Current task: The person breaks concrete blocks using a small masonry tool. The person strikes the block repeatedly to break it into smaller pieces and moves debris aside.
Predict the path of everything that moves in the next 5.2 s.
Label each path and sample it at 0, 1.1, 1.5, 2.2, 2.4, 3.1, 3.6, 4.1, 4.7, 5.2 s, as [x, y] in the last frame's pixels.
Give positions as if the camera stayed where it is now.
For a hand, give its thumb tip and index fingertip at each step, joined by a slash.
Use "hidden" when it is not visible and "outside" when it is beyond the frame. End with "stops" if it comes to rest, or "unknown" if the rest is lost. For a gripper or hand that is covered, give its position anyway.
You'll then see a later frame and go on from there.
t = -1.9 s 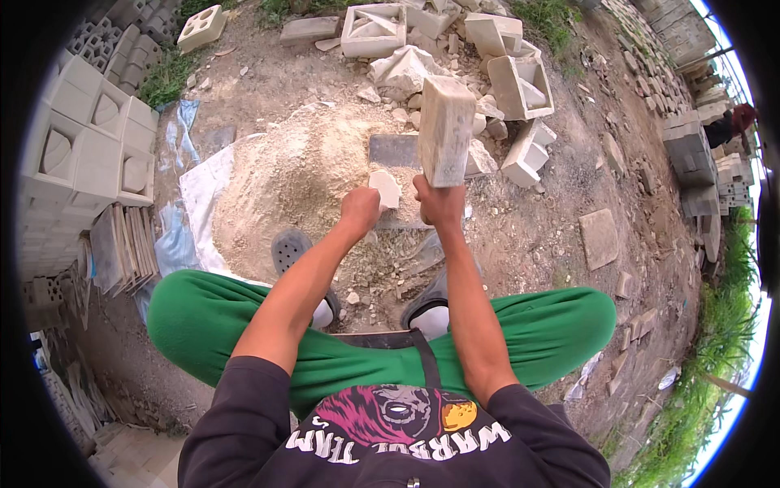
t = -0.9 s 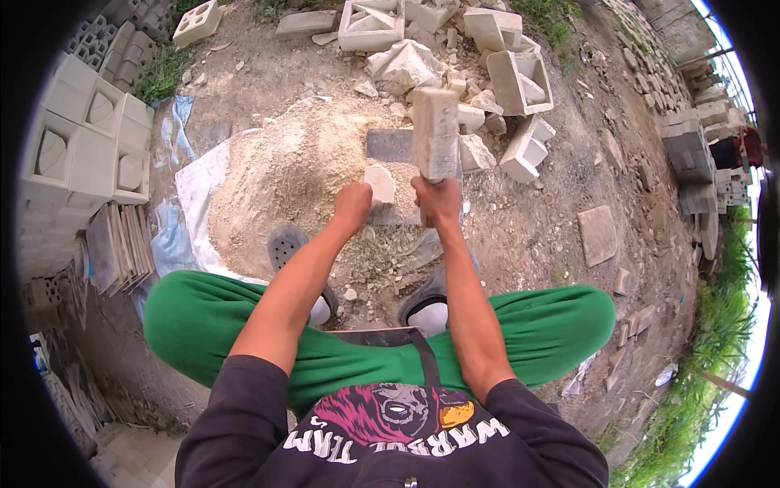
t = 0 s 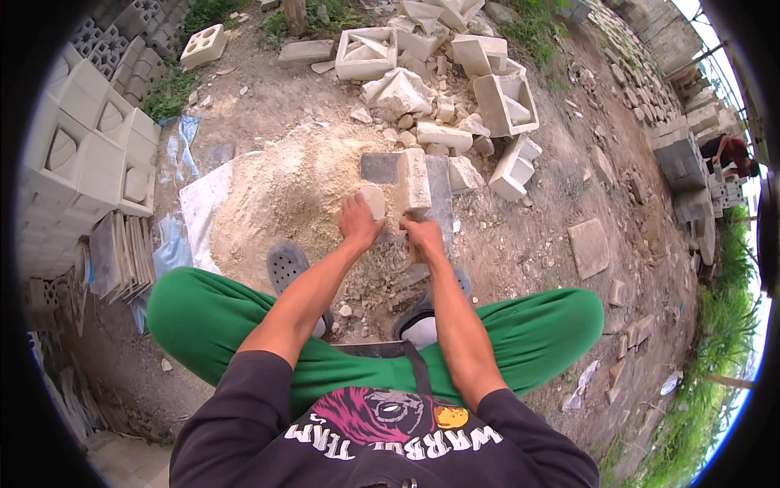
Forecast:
wooden mallet: [414, 183] [408, 186] [431, 132] [414, 176] [400, 189] [428, 196] [428, 194] [431, 195] [450, 188] [468, 194]
small pale concrete chunk: [372, 201] [377, 204] [371, 206] [379, 202] [373, 199] [365, 204] [342, 211] [342, 211] [344, 212] [346, 226]
left hand: [383, 220]/[359, 193] [360, 216]/[364, 205] [356, 218]/[360, 205] [358, 219]/[364, 202] [356, 215]/[363, 201] [367, 223]/[355, 191] [373, 220]/[377, 199] [391, 213]/[392, 209] [376, 236]/[363, 216] [350, 243]/[339, 216]
right hand: [402, 223]/[406, 226] [400, 212]/[407, 210] [406, 179]/[413, 176] [391, 208]/[399, 206] [391, 233]/[398, 238] [407, 229]/[408, 236] [407, 227]/[408, 232] [405, 228]/[406, 234] [428, 221]/[431, 224] [444, 223]/[450, 222]

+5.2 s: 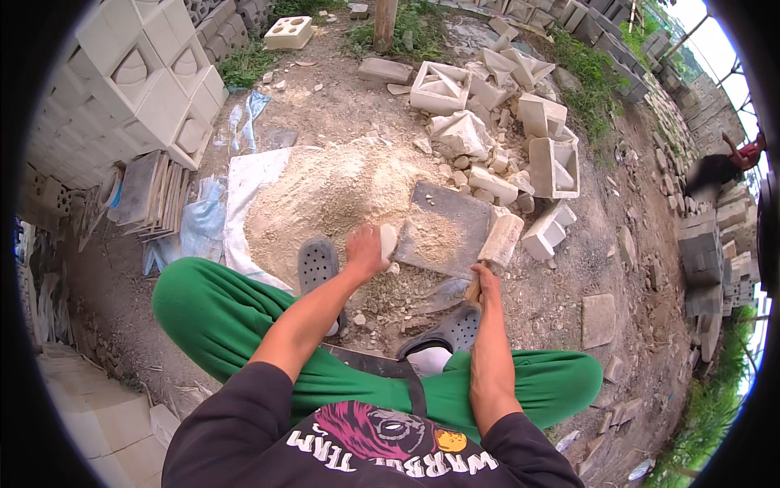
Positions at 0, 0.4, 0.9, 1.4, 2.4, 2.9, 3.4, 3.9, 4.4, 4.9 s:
wooden mallet: [500, 243] [496, 241] [518, 245] [474, 233] [448, 241] [488, 255] [523, 267] [508, 266] [487, 253] [481, 237]
small pale concrete chunk: [385, 240] [363, 265] stops
dark gray square tile: [444, 231] [444, 231] [445, 227] [419, 188] [428, 176] [451, 188] [456, 226] [459, 223] [443, 229] [442, 227]
left hand: [382, 258]/[379, 230] [432, 277]/[422, 280] [464, 261]/[461, 260] [423, 215]/[423, 215] [415, 203]/[417, 203] [442, 217]/[446, 216] [460, 268]/[458, 273] [429, 246]/[408, 219] [402, 265]/[388, 236] [370, 281]/[379, 248]
right hand: [472, 265]/[476, 266] [472, 262]/[476, 264] [491, 264]/[490, 266] [446, 251]/[447, 255] [396, 238]/[395, 241] [443, 245]/[441, 248] [488, 278]/[490, 284] [472, 277]/[474, 281] [456, 280]/[461, 285] [452, 271]/[457, 276]

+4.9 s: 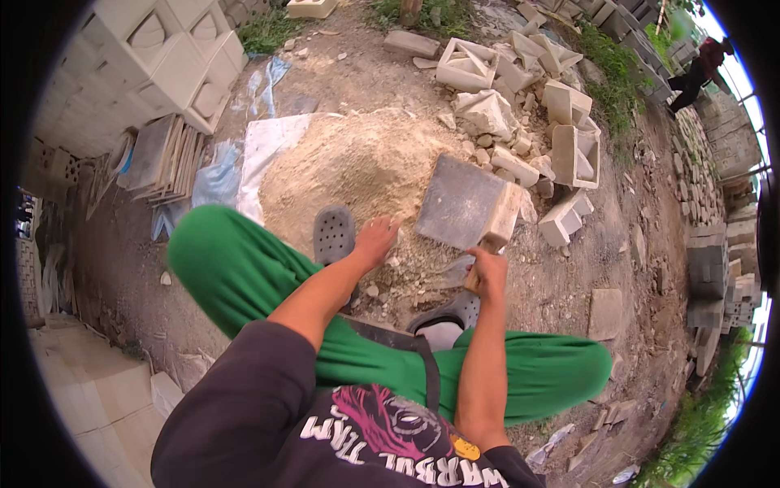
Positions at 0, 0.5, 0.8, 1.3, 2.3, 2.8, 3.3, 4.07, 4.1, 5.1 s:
wooden mallet: [502, 218] [473, 243] [479, 253] [462, 246] [501, 206] [497, 209] [502, 202] [495, 196] [500, 195] [474, 209]
small pale concrete chunk: [381, 235] [398, 205] [429, 195] [443, 192] [445, 201] stops
left hand: [386, 254]/[398, 221] [414, 208]/[398, 197] [428, 173]/[433, 180] [439, 183]/[431, 179] [435, 219]/[439, 196] stops
right hand: [471, 250]/[475, 255] [441, 272]/[446, 274] [443, 269]/[445, 271] [427, 273]/[428, 283] [460, 230]/[464, 232] [459, 231]/[463, 234] [465, 223]/[467, 224] [467, 230]/[470, 234] [467, 228]/[469, 233] [457, 237]/[460, 243]

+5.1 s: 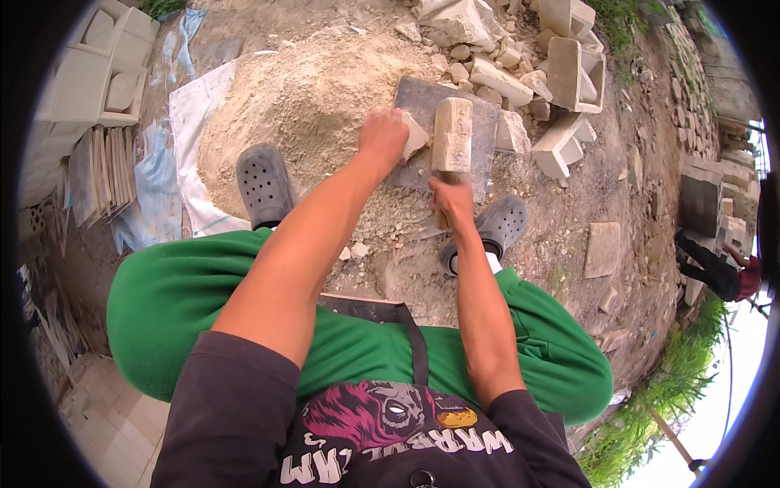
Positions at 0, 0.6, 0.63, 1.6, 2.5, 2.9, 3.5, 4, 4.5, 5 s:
wooden mallet: [452, 139] [464, 144] [471, 146] [475, 157] [471, 159] [466, 159] [470, 166] [481, 131] [466, 130] [466, 143]
small pale concrete chunk: [411, 134] [409, 132] [409, 132] [406, 132] [408, 138] [422, 75] [426, 52] stops
left hand: [397, 159]/[400, 129] [397, 149]/[399, 124] [400, 149]/[401, 125] [427, 182]/[423, 179] [406, 156]/[416, 125] [420, 92]/[431, 66] [430, 140]/[438, 101] [418, 156]/[437, 104] [411, 154]/[434, 104] [476, 67]/[470, 67]
right hand: [434, 176]/[438, 181] [440, 187]/[444, 193] [443, 187]/[447, 193] [445, 189]/[445, 195] [441, 188]/[443, 193] [438, 190]/[439, 196] [440, 194]/[443, 201] [452, 163]/[457, 169] [468, 174]/[476, 162] [464, 177]/[468, 178]

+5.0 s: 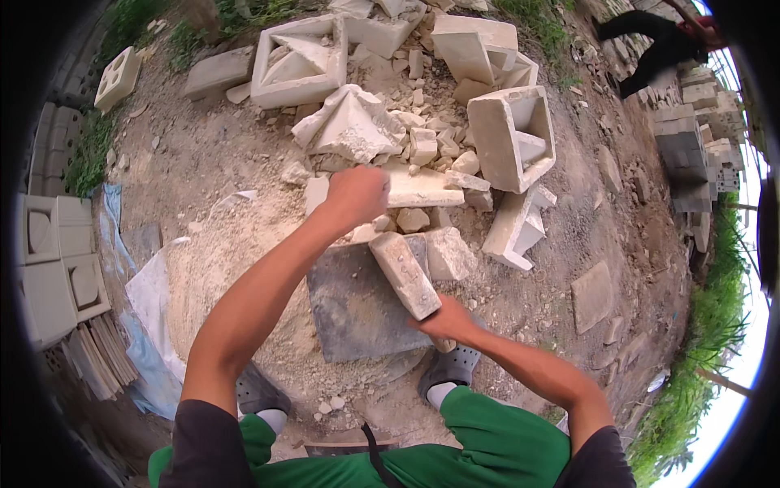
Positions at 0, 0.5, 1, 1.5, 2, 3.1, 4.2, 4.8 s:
wooden mallet: [405, 276] [387, 290] [391, 272] [463, 255] [446, 288] [429, 284] [421, 275] [408, 293]
large broken concrete block piece: [462, 55] [469, 57] [399, 89] [307, 299] [373, 322] [354, 288] [339, 324] [342, 322]
left hand: [386, 191]/[380, 192] [449, 58]/[454, 29] [383, 86]/[376, 62] [320, 292]/[312, 273] [361, 321]/[344, 291] [336, 298]/[314, 292] [333, 360]/[315, 325] [334, 359]/[318, 321]
right hand: [409, 321]/[419, 310] [404, 330]/[417, 325] [406, 315]/[415, 307] [483, 310]/[499, 302] [444, 336]/[455, 328] [417, 325]/[426, 322] [395, 328]/[400, 322] [397, 332]/[400, 329]

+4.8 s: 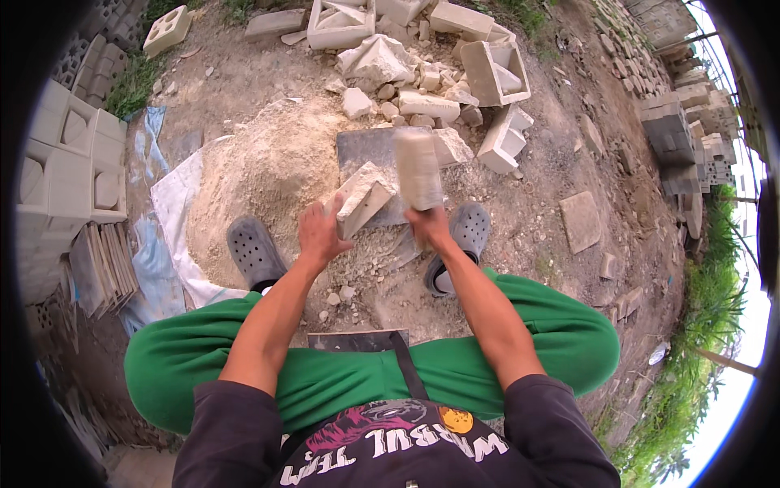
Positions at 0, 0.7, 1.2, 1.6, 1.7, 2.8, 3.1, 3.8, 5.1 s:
wooden mallet: [418, 171] [414, 162] [410, 165] [401, 180] [399, 180] [394, 195] [391, 200] [393, 193] [382, 173]
large broken concrete block piece: [361, 199] [356, 200] [356, 198] [351, 198] [345, 198] [416, 52] [436, 56] stops
thin concrete shard: [462, 96] [462, 96] [462, 96] [462, 96] [462, 96] [462, 96] [464, 99] [383, 116] [358, 187]
left hand: [348, 243]/[340, 194] [344, 245]/[336, 196] [344, 244]/[335, 195] [341, 243]/[332, 195] [340, 236]/[325, 194] [423, 34]/[413, 53] [460, 75]/[458, 66] [382, 110]/[373, 124] [358, 207]/[352, 198]
right hand: [408, 208]/[411, 207] [405, 207]/[410, 206] [400, 212]/[406, 211] [396, 221]/[402, 221] [395, 221]/[400, 220] [391, 227]/[399, 229] [390, 233]/[397, 230] [389, 230]/[395, 225] [384, 212]/[390, 213]

